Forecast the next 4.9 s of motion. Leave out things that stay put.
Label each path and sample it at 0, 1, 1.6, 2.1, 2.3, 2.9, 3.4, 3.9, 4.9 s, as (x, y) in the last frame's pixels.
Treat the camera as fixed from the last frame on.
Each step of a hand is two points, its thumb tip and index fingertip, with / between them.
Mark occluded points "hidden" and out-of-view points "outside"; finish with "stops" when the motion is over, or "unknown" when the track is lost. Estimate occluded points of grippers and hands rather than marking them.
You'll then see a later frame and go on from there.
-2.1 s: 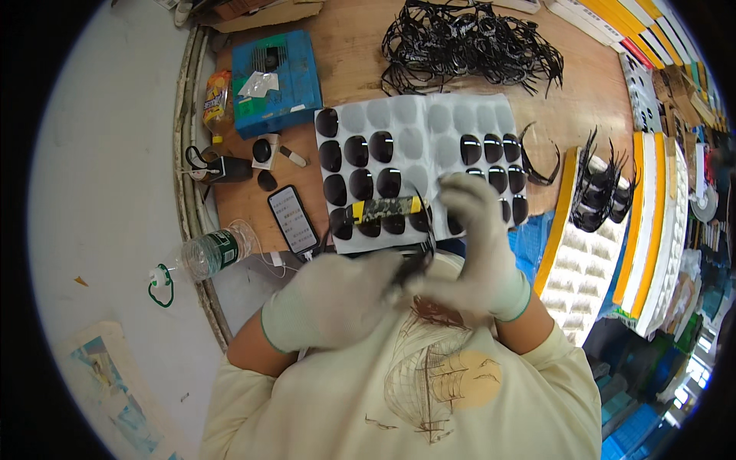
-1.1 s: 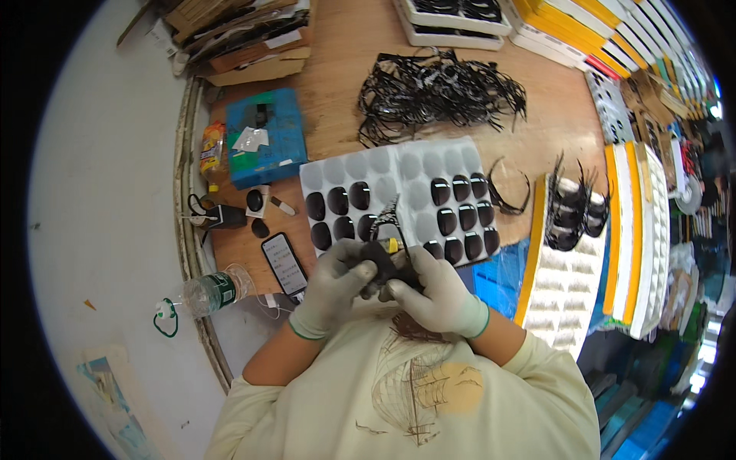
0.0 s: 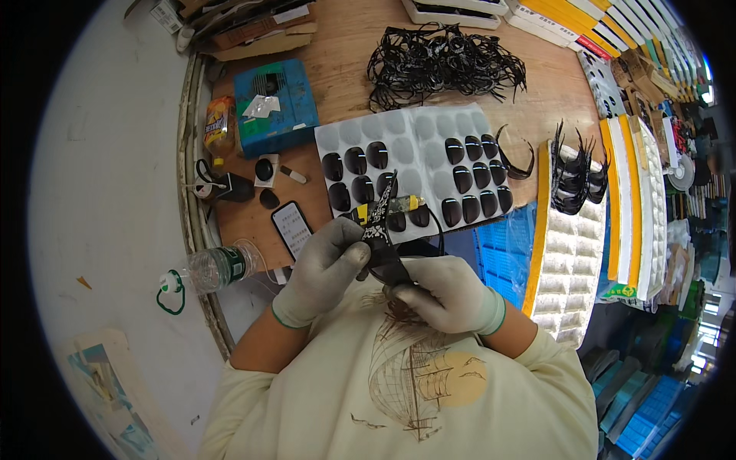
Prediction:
black sunglasses with patterned arms: (386, 255) (455, 255) (514, 168) (507, 163) (504, 162) (594, 222) (584, 217) (587, 219) (582, 212)
black sunglasses: (516, 171) (516, 171) (516, 171) (511, 166) (507, 165) (594, 224) (584, 219) (586, 222) (580, 216)
dark sunglass lens: (389, 264) (460, 252) hidden hidden hidden hidden hidden hidden hidden
left hand: (365, 246)/(364, 246) (445, 278)/(451, 258) (480, 236)/(476, 216) (484, 237)/(475, 223) (480, 237)/(472, 226) (507, 220)/(499, 206) (516, 224)/(506, 211) (499, 215)/(491, 203) (513, 223)/(502, 214)
right hand: (402, 293)/(393, 282) (476, 313)/(448, 292) (506, 172)/(507, 164) (495, 162)/(493, 158) (493, 163)/(491, 159) (584, 224)/(585, 220) (581, 222)/(579, 214) (581, 224)/(582, 216) (572, 217)/(576, 210)

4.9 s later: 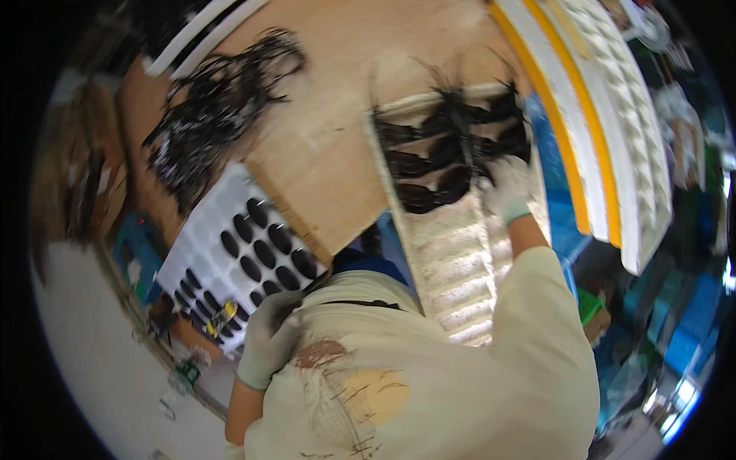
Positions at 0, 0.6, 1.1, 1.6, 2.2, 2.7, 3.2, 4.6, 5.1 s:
black sunglasses frame: hidden hidden (197, 206) (146, 234) (279, 304) (292, 301) (280, 314) (280, 280) (275, 300)
dark sunglass lens: (256, 213) (256, 213) (256, 213) (276, 198) (244, 359) (269, 355) (266, 355) (256, 343) hidden
dark sunglass lens: (193, 279) (193, 279) (193, 279) (193, 279) (193, 279) (193, 279) (193, 279) (237, 308) (252, 331)
left hand: (295, 318)/(295, 296) (195, 257)/(192, 247) (178, 201)/(180, 205) (134, 240)/(136, 234) (253, 364)/(259, 348) (269, 368)/(277, 348) (265, 371)/(275, 364) (215, 313)/(218, 304) (230, 348)/(241, 325)
right hand: (483, 180)/(490, 164) (491, 186)/(501, 170) (311, 213)/(319, 201) (293, 187)/(305, 186) (263, 356)/(248, 329) (275, 340)/(270, 339) (280, 358)/(290, 359) (266, 341)/(248, 311) (271, 352)/(271, 351)

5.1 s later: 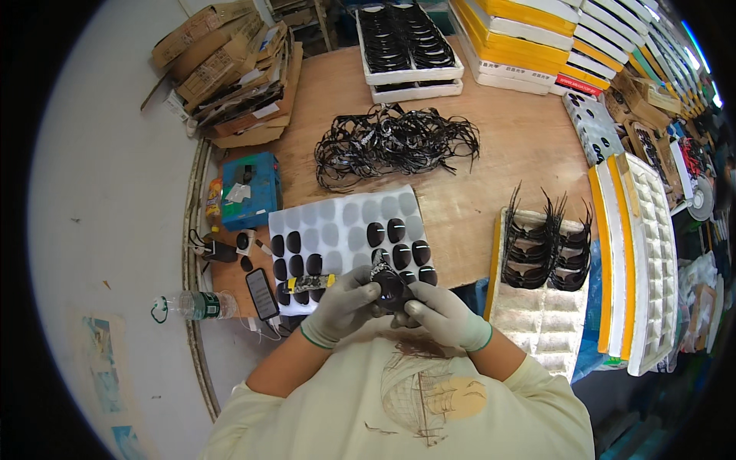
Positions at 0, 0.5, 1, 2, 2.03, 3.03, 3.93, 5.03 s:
black sunglasses frame: (390, 290) (386, 287) (385, 269) (455, 243) stops
black sunglasses frame: hidden hidden hidden (322, 160) (324, 161) (378, 269) (403, 291) (360, 283)
dark sunglass lens: (389, 289) (389, 292) (384, 268) hidden hidden hidden hidden hidden
dark sunglass lens: (396, 230) (396, 230) (396, 230) (393, 230) (394, 230) (379, 270) (402, 290) (340, 277)
left hand: (376, 285)/(389, 278) (378, 292)/(368, 294) (373, 274)/(374, 271) (318, 156)/(311, 162) (320, 156)/(315, 165) (369, 295)/(370, 288) (391, 305)/(392, 301) (336, 304)/(342, 276)
right hand: (409, 306)/(400, 308) (405, 306)/(400, 303) (394, 279)/(398, 270) (396, 241)/(402, 227) (396, 241)/(402, 228) (393, 283)/(391, 260) (418, 284)/(407, 294) (355, 295)/(371, 261)

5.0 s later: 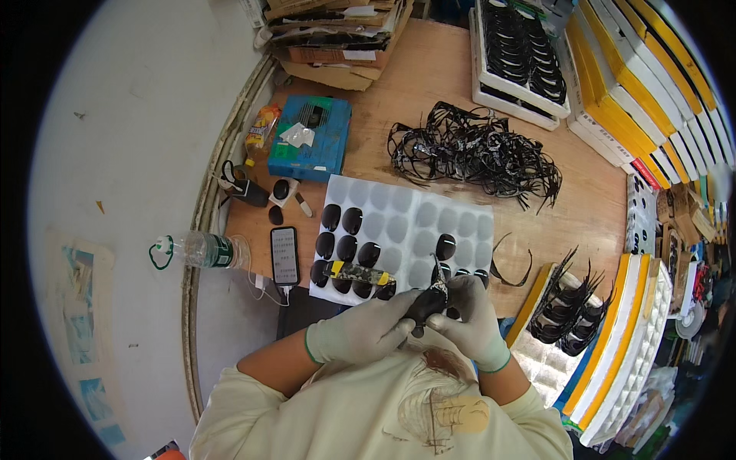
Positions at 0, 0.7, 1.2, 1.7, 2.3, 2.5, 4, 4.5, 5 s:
black sunglasses frame: (429, 304) (419, 287) (446, 302) (457, 323) (477, 318) (471, 315) (504, 280) stops
black sunglasses frame: hidden hidden hidden hidden hidden hidden (394, 190) (467, 305) (477, 324)
dark sunglass lens: (331, 216) (322, 209) (438, 301) (464, 329) (486, 326) (480, 322) hidden hidden hidden
dark sunglass lens: (445, 246) (445, 246) (445, 246) (445, 246) (445, 246) (445, 246) (454, 256) (479, 308) (486, 330)
left hand: (410, 327)/(420, 295) (333, 212)/(322, 208) (439, 302)/(436, 295) (457, 327)/(459, 319) (481, 338)/(477, 328) (474, 335)/(469, 325) (392, 205)/(391, 207) (454, 320)/(449, 311) (468, 341)/(459, 336)
right hand: (428, 320)/(448, 285) (430, 330)/(430, 291) (447, 330)/(453, 308) (481, 348)/(470, 344) (488, 349)/(481, 345) (478, 346)/(477, 339) (445, 266)/(451, 254) (484, 311)/(478, 293) (495, 329)/(474, 323)

